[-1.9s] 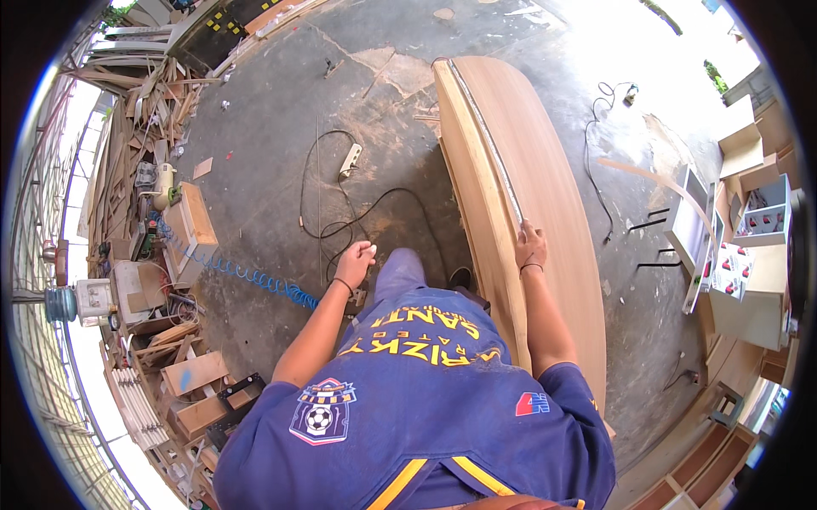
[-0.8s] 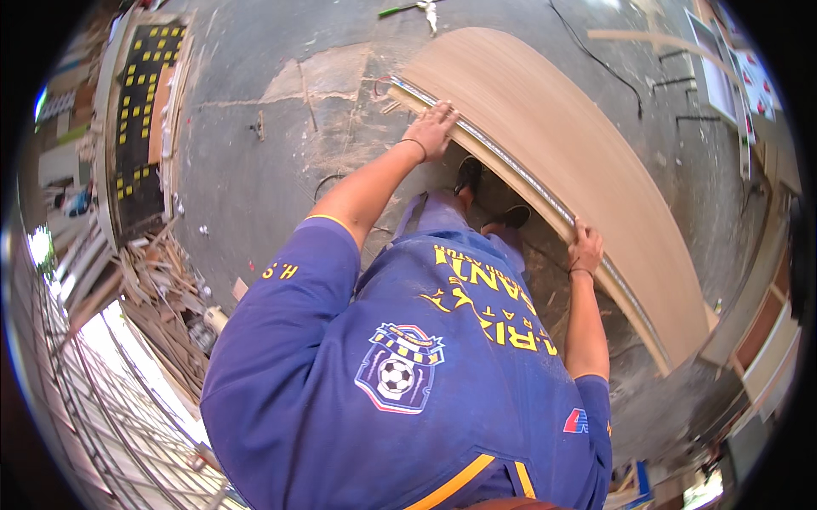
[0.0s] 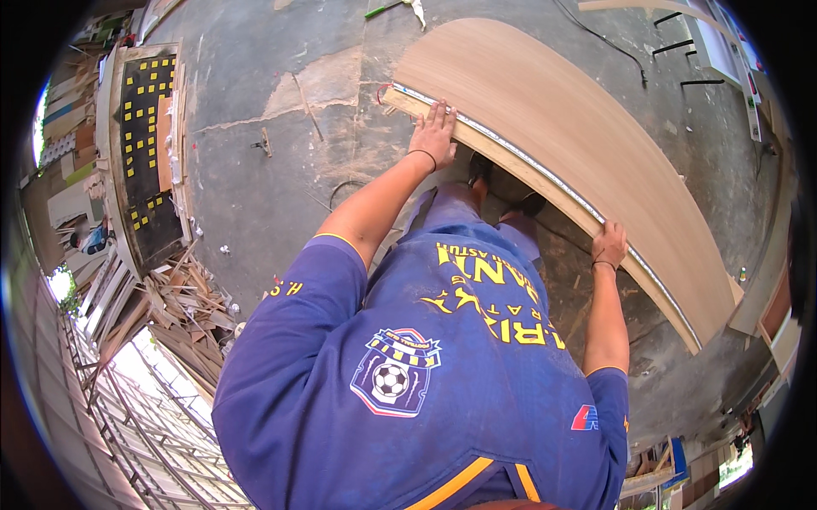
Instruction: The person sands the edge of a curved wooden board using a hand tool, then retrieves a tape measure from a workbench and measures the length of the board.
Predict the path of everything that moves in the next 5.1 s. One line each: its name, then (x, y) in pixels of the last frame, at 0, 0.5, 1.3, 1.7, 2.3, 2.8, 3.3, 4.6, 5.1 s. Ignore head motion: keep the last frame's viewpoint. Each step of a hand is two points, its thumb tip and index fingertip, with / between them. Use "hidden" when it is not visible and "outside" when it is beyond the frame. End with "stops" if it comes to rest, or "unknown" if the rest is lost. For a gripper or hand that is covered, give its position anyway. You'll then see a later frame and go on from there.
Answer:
long silver LED strip: (546, 172) (541, 170) (554, 178) (551, 177) (550, 176) (549, 175) (551, 175) (604, 225) (620, 240)
left hand: (455, 142)/(453, 108) (444, 142)/(444, 106) (436, 140)/(441, 106) (435, 140)/(442, 107) (437, 142)/(442, 107) (459, 152)/(460, 118) (468, 155)/(467, 121) (510, 179)/(509, 146) (584, 247)/(600, 218)
right hand: (604, 227)/(605, 224) (595, 220)/(595, 217) (576, 224)/(591, 212) (576, 225)/(592, 211) (577, 226)/(592, 211) (577, 226)/(592, 210) (574, 224)/(589, 209) (625, 272)/(637, 261) (625, 271)/(635, 259)

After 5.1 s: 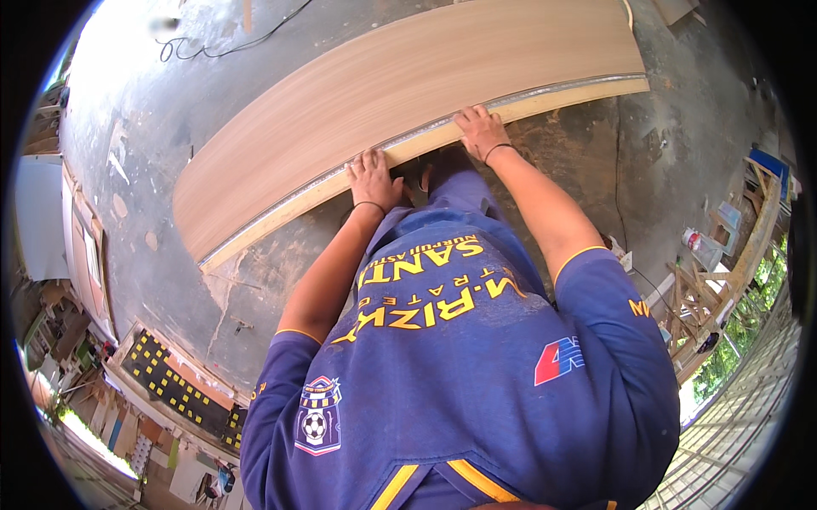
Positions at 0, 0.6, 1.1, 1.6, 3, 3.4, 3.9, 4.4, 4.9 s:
long silver LED strip: (419, 131) (448, 120) (474, 111) (478, 110) (501, 103) (475, 109) (426, 122) stops
left hand: (399, 179)/(376, 148) (392, 182)/(361, 157) (453, 148)/(429, 122) (459, 155)/(441, 120) (443, 160)/(426, 122) (454, 159)/(433, 125) (473, 150)/(450, 120) stops
right hand: (466, 137)/(459, 118) (554, 112)/(548, 93) (554, 111)/(549, 93) (550, 113)/(543, 94) (610, 97)/(607, 80) (610, 93)/(607, 73) (627, 92)/(629, 84) (623, 82)/(630, 86) (622, 82)/(627, 86)

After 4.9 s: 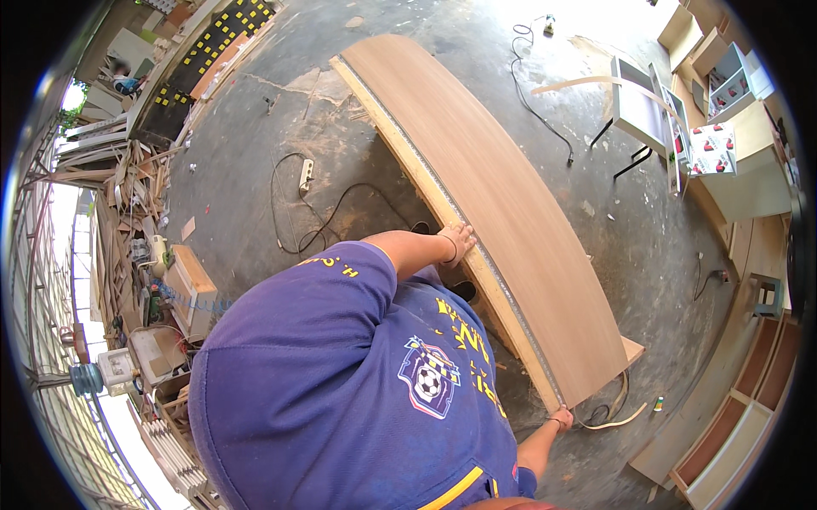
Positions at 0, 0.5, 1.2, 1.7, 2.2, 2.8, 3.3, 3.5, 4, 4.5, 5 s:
long silver LED strip: (466, 223) (467, 226) (484, 260) (488, 267) (486, 264) (486, 264) (484, 264) (482, 262) (478, 251) (480, 251) (472, 249)
left hand: (450, 260)/(474, 238) (450, 261)/(473, 238) (439, 257)/(466, 232) (435, 254)/(462, 227) (434, 249)/(458, 224) (433, 246)/(456, 224) (432, 244)/(456, 224) (433, 245)/(456, 225) (436, 252)/(458, 230) stops
right hand: (563, 404)/(562, 411) (562, 404)/(559, 411) (554, 404)/(557, 406) (552, 401)/(556, 406) (552, 401)/(557, 405) (554, 404)/(557, 405) (557, 402)/(555, 405) (556, 402)/(555, 406) (559, 409)/(562, 409) (558, 408)/(562, 409) (548, 416)/(553, 416)

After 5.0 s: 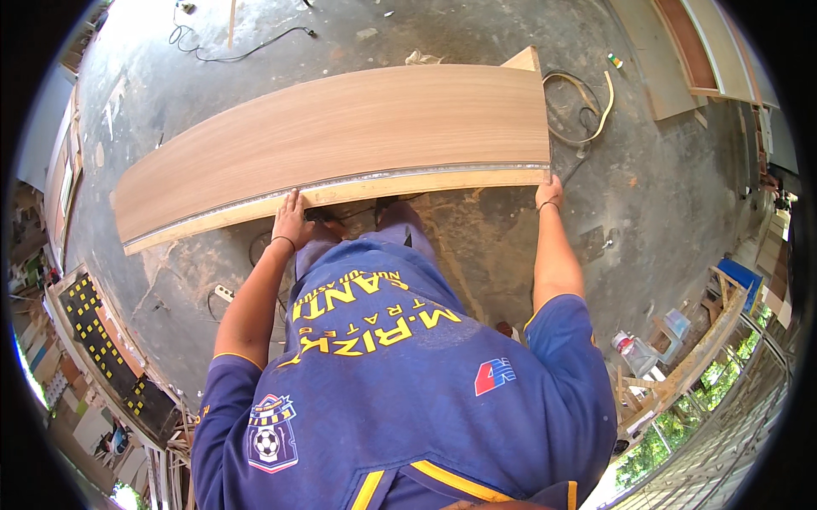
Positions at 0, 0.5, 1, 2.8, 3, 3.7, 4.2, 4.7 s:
long silver LED strip: (325, 182) (203, 207) stops
left hand: (310, 224)/(299, 192) (308, 204)/(299, 194) (313, 304)/(321, 296) (155, 330)/(163, 329) (132, 305)/(138, 306) (115, 260)/(118, 258) (104, 215)/(108, 217) (114, 182)/(117, 187)
right hand: (546, 181)/(551, 174) (508, 216)/(512, 213) (386, 194)/(388, 187) (146, 245)/(143, 227) (147, 240)/(143, 221) (150, 245)/(146, 227) (151, 242)/(158, 228) (142, 224)/(154, 222)

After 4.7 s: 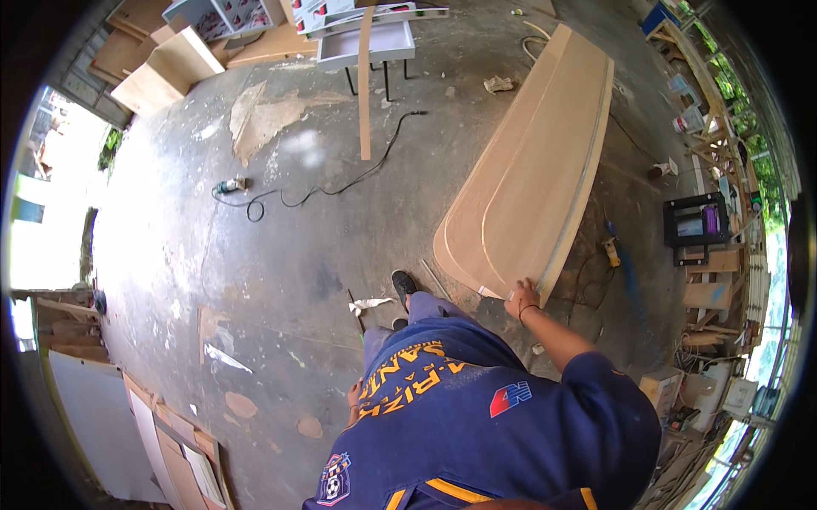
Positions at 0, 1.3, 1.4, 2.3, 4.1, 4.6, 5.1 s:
left hand: (355, 376)/(361, 381) (459, 297)/(452, 282) (465, 293)/(457, 278) (536, 258)/(533, 236) (647, 139)/(644, 141) (681, 160)/(674, 159) (698, 141)/(692, 139)
right hand: (506, 299)/(517, 278) (492, 412)/(494, 408) (497, 410)/(499, 407) (562, 365)/(563, 366) (702, 228)/(702, 230) (713, 215)/(715, 221) (697, 151)/(694, 147)

